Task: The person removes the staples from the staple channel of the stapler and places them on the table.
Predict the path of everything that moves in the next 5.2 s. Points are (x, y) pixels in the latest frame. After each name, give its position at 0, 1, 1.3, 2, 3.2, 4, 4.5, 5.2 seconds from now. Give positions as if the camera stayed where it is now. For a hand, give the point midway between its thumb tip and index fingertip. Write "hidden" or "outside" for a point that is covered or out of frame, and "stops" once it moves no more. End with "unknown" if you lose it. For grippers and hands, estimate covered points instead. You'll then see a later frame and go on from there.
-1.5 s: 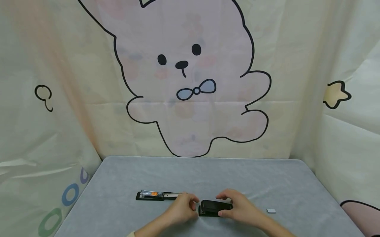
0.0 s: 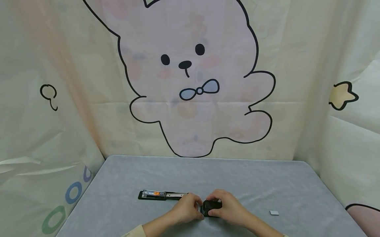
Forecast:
black stapler: (216, 209) (217, 210) (217, 209) (220, 209) (227, 210) (232, 211) stops
right hand: (208, 210) (212, 208) (214, 206) (223, 203) (244, 200) (257, 204) (260, 209) (261, 209)

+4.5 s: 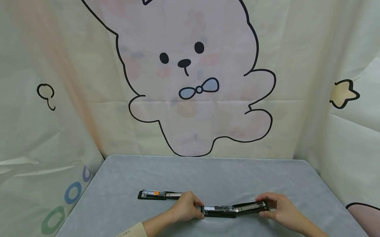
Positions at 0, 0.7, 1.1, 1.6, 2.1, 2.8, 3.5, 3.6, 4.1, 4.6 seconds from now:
right hand: (260, 209) (261, 209) (259, 199) (241, 205) (225, 213) (218, 214) (215, 211) stops

